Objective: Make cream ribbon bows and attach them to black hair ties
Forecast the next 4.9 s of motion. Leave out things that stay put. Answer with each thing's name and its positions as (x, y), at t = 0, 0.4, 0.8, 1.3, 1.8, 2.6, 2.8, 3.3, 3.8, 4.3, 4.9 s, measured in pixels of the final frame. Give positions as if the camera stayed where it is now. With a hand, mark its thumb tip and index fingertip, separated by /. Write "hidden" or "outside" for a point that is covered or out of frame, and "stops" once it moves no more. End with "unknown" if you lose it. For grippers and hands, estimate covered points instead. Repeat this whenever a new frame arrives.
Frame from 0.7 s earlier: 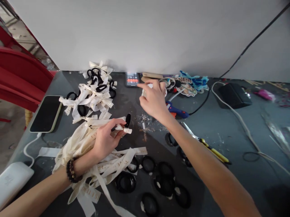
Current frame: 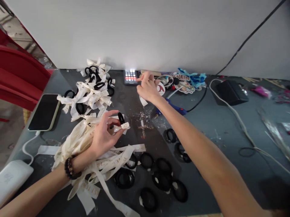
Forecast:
cream ribbon bow on black hair tie: (123, 124) (123, 123) (123, 124) (126, 122) (127, 124) (127, 125) (128, 125) (126, 125) (124, 123) (123, 127) (124, 132)
left hand: (124, 128)/(118, 113) (124, 129)/(116, 115) (129, 130)/(113, 118) (127, 128)/(122, 122) (128, 129)/(123, 126) (126, 127)/(124, 128) (127, 127)/(124, 128) (129, 128)/(125, 120) (127, 129)/(125, 123) (128, 130)/(127, 128) (125, 134)/(129, 133)
right hand: (141, 88)/(138, 78) (143, 105)/(144, 96) (131, 130)/(132, 125) (131, 128)/(132, 123) (129, 128)/(129, 126) (130, 128)/(129, 128) (130, 128)/(129, 128) (128, 130)/(128, 129) (129, 129)/(130, 124) (129, 130)/(129, 129) (130, 129)/(131, 132)

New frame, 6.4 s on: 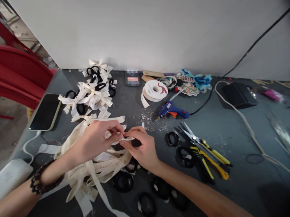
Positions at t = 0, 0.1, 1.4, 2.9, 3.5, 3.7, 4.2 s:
cream ribbon bow on black hair tie: (121, 137) (121, 135) (128, 129) (125, 126) stops
left hand: (122, 134)/(124, 136) (123, 135)/(124, 136) (127, 131)/(125, 136) (124, 123)/(121, 129) (128, 127)/(122, 130) (128, 126)/(124, 130) (125, 125)/(119, 130)
right hand: (121, 140)/(122, 135) (121, 138)/(123, 134) (128, 133)/(129, 132) (129, 131)/(130, 128) (130, 131)/(130, 130) (131, 130)/(131, 128) (124, 137)/(130, 127)

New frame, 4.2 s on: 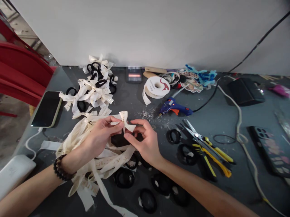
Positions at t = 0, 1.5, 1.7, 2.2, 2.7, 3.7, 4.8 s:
cream ribbon bow on black hair tie: (125, 122) (117, 116) (125, 121) (128, 128) (129, 127) (125, 126) (124, 125)
left hand: (126, 122)/(120, 127) (119, 116)/(113, 110) (125, 121)/(120, 118) (126, 128)/(124, 129) (127, 127)/(126, 131) (130, 128)/(128, 119) (128, 128)/(125, 125)
right hand: (125, 134)/(130, 124) (128, 133)/(130, 123) (132, 130)/(135, 119) (127, 132)/(128, 127) (127, 131)/(130, 135) (130, 129)/(129, 126) (126, 132)/(130, 123)

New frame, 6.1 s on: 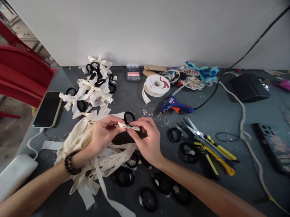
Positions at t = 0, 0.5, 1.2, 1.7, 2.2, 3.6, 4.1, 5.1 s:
left hand: (127, 127)/(124, 125) (128, 129)/(124, 126) (129, 129)/(127, 125) (127, 127)/(126, 127) (127, 126)/(125, 130) (124, 125)/(124, 119) (130, 131)/(127, 128) (130, 130)/(129, 129)
right hand: (130, 128)/(130, 125) (129, 129)/(127, 124) (131, 128)/(129, 130) (130, 128)/(130, 130) (129, 128)/(130, 132) (131, 126)/(135, 118) (134, 126)/(135, 122) (131, 128)/(133, 121)

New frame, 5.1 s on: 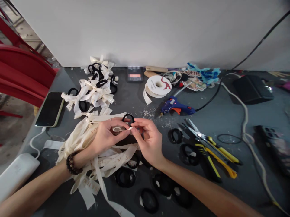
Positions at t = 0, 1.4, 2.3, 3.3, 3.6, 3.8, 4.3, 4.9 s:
left hand: (131, 131)/(131, 129) (130, 128)/(132, 133) (133, 135)/(131, 135) (133, 133)/(131, 127) (133, 132)/(129, 128) (132, 133)/(126, 131) (128, 127)/(127, 115) (129, 129)/(129, 119)
right hand: (133, 129)/(134, 121) (130, 131)/(133, 124) (132, 129)/(134, 124) (136, 127)/(138, 121) (134, 127)/(136, 120) (135, 128)/(137, 122) (137, 126)/(140, 115) (131, 129)/(135, 117)

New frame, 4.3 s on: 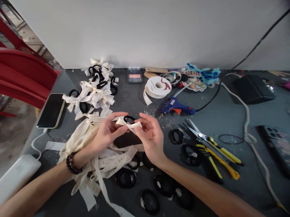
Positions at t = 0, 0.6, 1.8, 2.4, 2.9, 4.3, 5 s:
smartphone with timer screen: (135, 75) (135, 75) (133, 72) (131, 74) (134, 81) (139, 57) (136, 58)
left hand: (128, 128)/(127, 115) (129, 130)/(130, 120) (131, 129)/(129, 125) (131, 128)/(128, 125) (130, 128)/(128, 124) (130, 127)/(128, 124) (128, 126)/(126, 124)
right hand: (137, 126)/(140, 115) (132, 130)/(135, 117) (127, 77)/(140, 63) (125, 78)/(135, 66) (125, 84)/(134, 69) (128, 69)/(141, 53) (133, 67)/(142, 56)

